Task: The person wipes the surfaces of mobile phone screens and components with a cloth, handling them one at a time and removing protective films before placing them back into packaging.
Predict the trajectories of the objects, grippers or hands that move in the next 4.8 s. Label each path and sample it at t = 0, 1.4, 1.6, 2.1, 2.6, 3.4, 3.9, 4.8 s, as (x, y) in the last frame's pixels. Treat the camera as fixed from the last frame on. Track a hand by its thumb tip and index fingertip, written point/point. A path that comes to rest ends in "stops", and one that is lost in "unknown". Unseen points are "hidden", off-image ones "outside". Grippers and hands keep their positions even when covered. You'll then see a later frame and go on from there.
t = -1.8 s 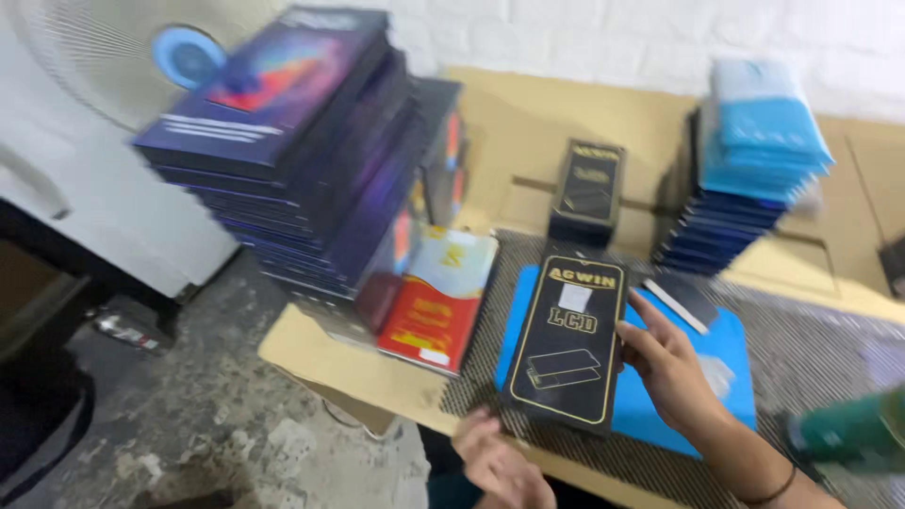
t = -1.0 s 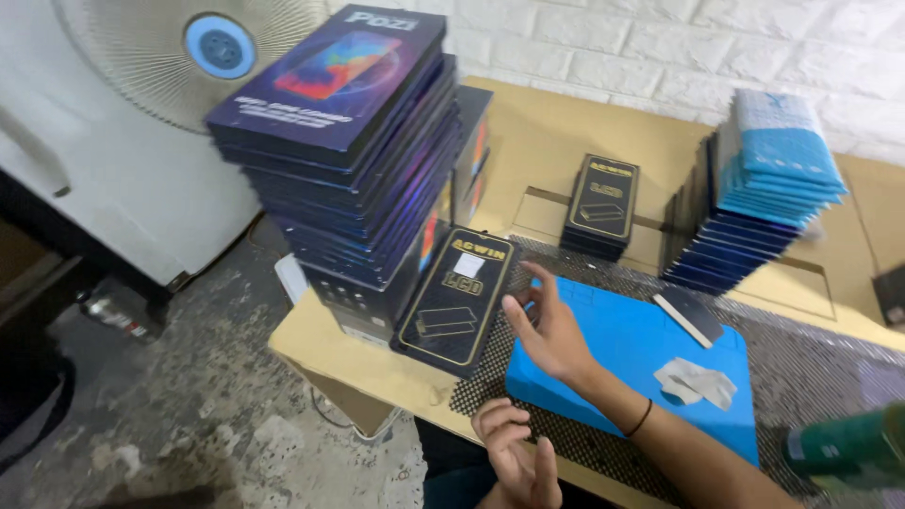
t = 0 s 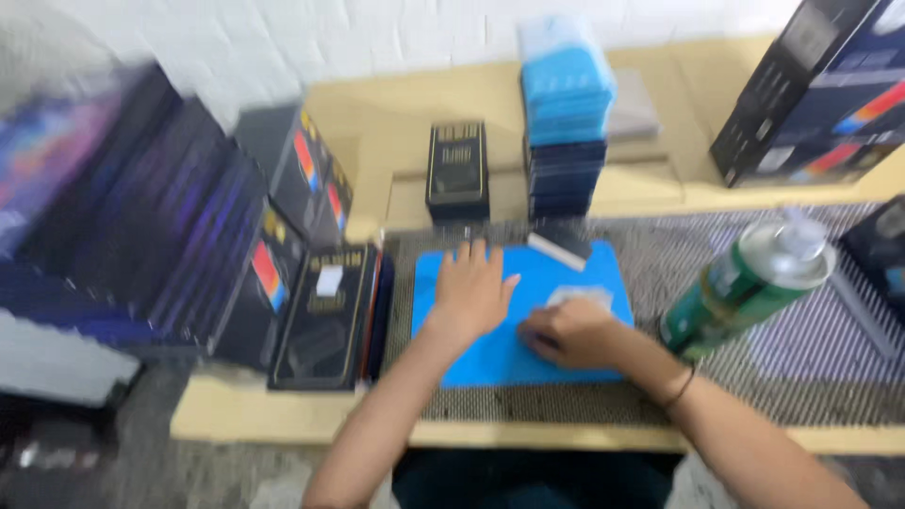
black AGWIN LCD box with white sticker: (327, 315) (327, 315) (327, 315) (327, 315) (327, 315) (327, 315) (327, 315) (350, 336)
black AGWIN LCD box without sticker: (457, 163) (525, 353) (522, 353) (515, 355) (511, 357) (517, 320) (493, 278) (485, 285)
left hand: (513, 275)/(492, 251) (579, 432)/(533, 367) (573, 433)/(529, 368) (468, 408)/(460, 359) (453, 397)/(430, 371) (531, 385)/(518, 355) (503, 346)/(489, 322) (517, 342)/(476, 317)
right hand: (528, 342)/(533, 333) (557, 395)/(549, 362) (566, 402)/(555, 352) (543, 401)/(545, 358) (544, 400)/(546, 364) (554, 396)/(556, 362) (520, 352)/(521, 322) (382, 385)/(359, 382)

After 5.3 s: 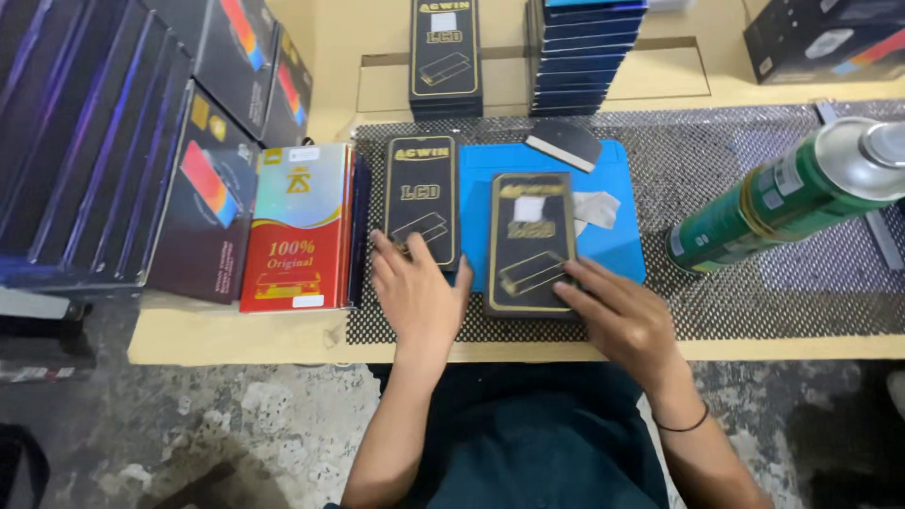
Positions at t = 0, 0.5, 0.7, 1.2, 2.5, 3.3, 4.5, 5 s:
black AGWIN LCD box without sticker: (421, 202) (419, 205) (422, 217) stops
small grey wiping cloth: (595, 211) (595, 211) (595, 211) (589, 214) outside (539, 277) (536, 289) (555, 284)
left hand: (465, 264)/(410, 239) (470, 267)/(413, 246) (476, 280)/(418, 258) (565, 337)/(539, 286) (555, 329)/(539, 285) (510, 339)/(500, 323) (485, 331)/(497, 309) (496, 325)/(494, 305)
right hand: (587, 302)/(557, 292) (581, 300)/(582, 257) (588, 297)/(584, 265) (583, 237)/(587, 228) outside (547, 293)/(538, 289) (553, 299)/(534, 306) (561, 291)/(550, 298)

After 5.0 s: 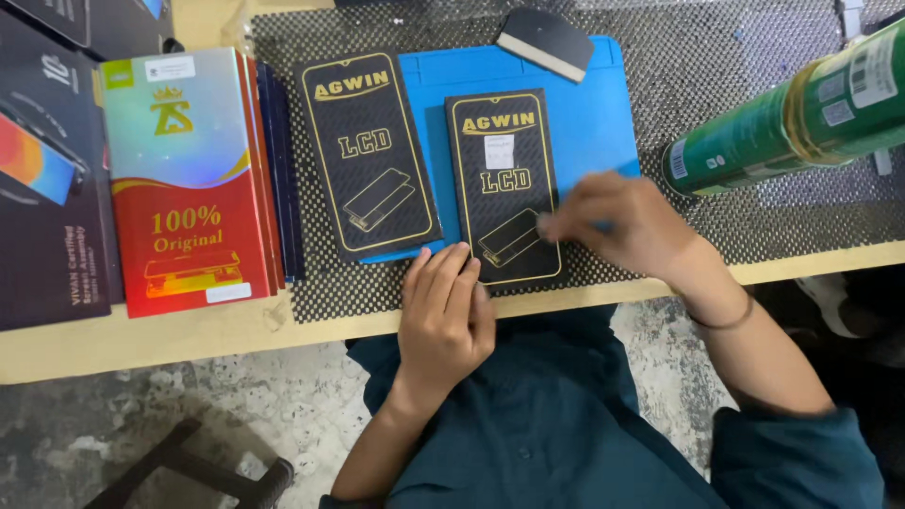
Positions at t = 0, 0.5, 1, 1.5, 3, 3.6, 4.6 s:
small grey wiping cloth: (546, 226) (475, 272) (468, 250) (460, 233) (458, 130) (443, 108) (516, 121)
left hand: (481, 285)/(477, 261) (513, 296)/(447, 249) (512, 295)/(452, 257) (518, 293)/(486, 265) (512, 292)/(488, 271) (520, 292)/(487, 266) (522, 290)/(489, 266)
right hand: (554, 235)/(543, 245) (476, 261)/(483, 260) (464, 247)/(485, 245) (452, 229)/(470, 220) (450, 136)/(462, 134) (446, 123)/(457, 111) (538, 134)/(523, 124)

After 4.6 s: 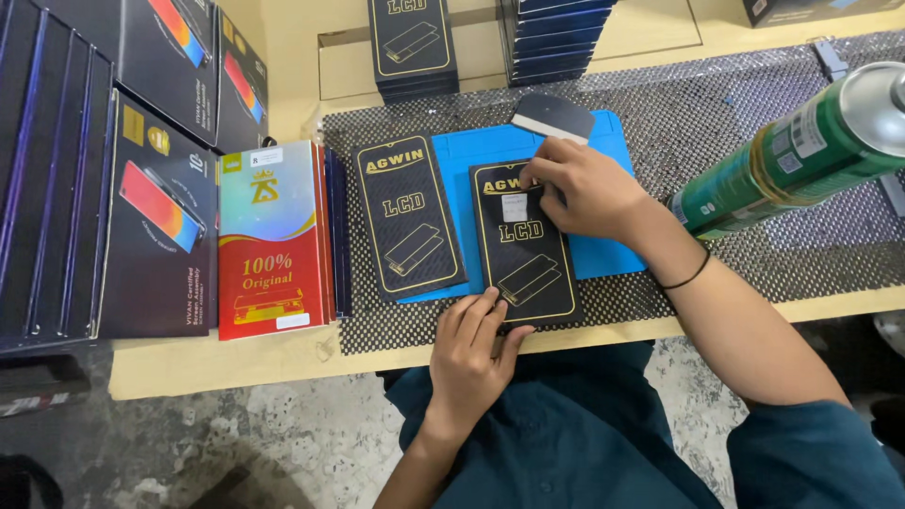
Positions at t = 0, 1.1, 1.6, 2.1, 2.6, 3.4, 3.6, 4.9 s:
small grey wiping cloth: (527, 184) (505, 188) (493, 188) (505, 194) (516, 200) (506, 193) (511, 198) (503, 189)
right hand: (547, 193)/(534, 186) (535, 193)/(510, 190) (522, 186)/(509, 195) (528, 188)/(518, 196) (533, 191)/(519, 201) (538, 188)/(512, 197) stops

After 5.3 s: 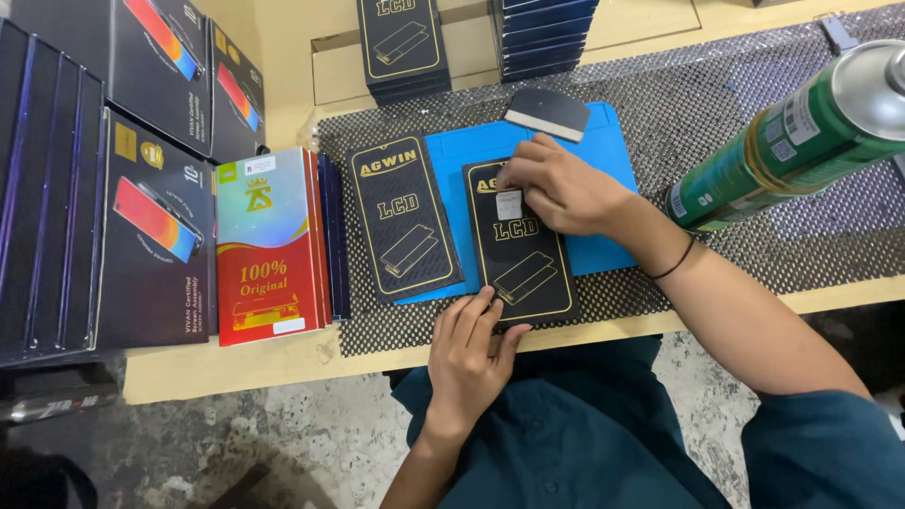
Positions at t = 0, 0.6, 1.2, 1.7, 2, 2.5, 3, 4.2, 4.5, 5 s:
small grey wiping cloth: (501, 184) hidden hidden hidden hidden hidden (545, 231) hidden hidden (531, 189)
right hand: (527, 188)/(515, 196) (503, 185)/(506, 187) (508, 190)/(520, 193) (489, 180)/(510, 197) (495, 185)/(504, 190) (509, 193)/(495, 184) (505, 188)/(508, 193) (520, 196)/(503, 197) stops

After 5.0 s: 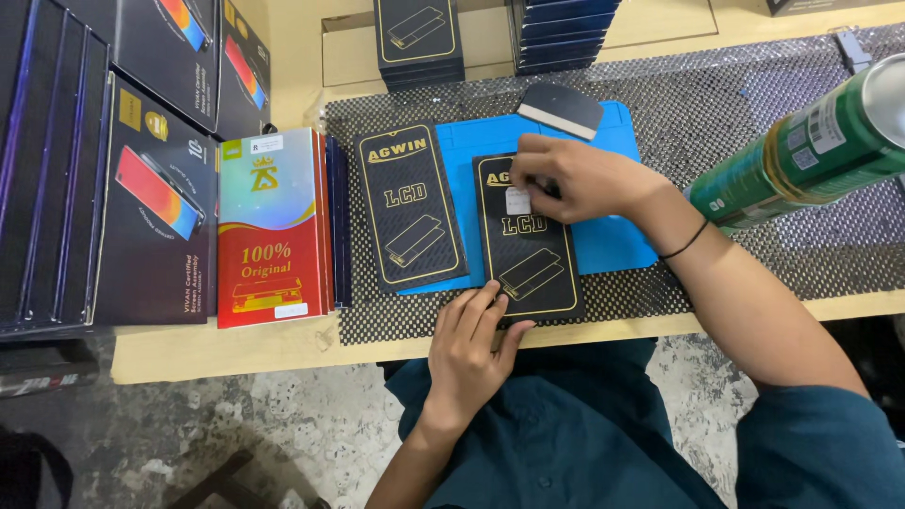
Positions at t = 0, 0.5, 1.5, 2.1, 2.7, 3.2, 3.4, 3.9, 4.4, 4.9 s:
small grey wiping cloth: (544, 185) (536, 187) (519, 192) (507, 172) (536, 207) (540, 155) (549, 216) (571, 284) (632, 320) (636, 305)
left hand: (535, 322)/(505, 299) (533, 322)/(503, 299) (533, 323)/(503, 300) (533, 322)/(503, 299) (534, 322)/(504, 299) (533, 322)/(504, 299) (533, 320)/(504, 299) (535, 322)/(505, 300) (598, 319)/(530, 252) (580, 336)/(534, 260)
right hand: (528, 193)/(520, 192) (513, 186)/(515, 184) (515, 201)/(515, 187) (545, 196)/(498, 177) (551, 218)/(542, 220) (545, 184)/(547, 181) (551, 232)/(555, 230) (567, 312)/(574, 312) (620, 311)/(622, 298) (619, 308)/(620, 289)

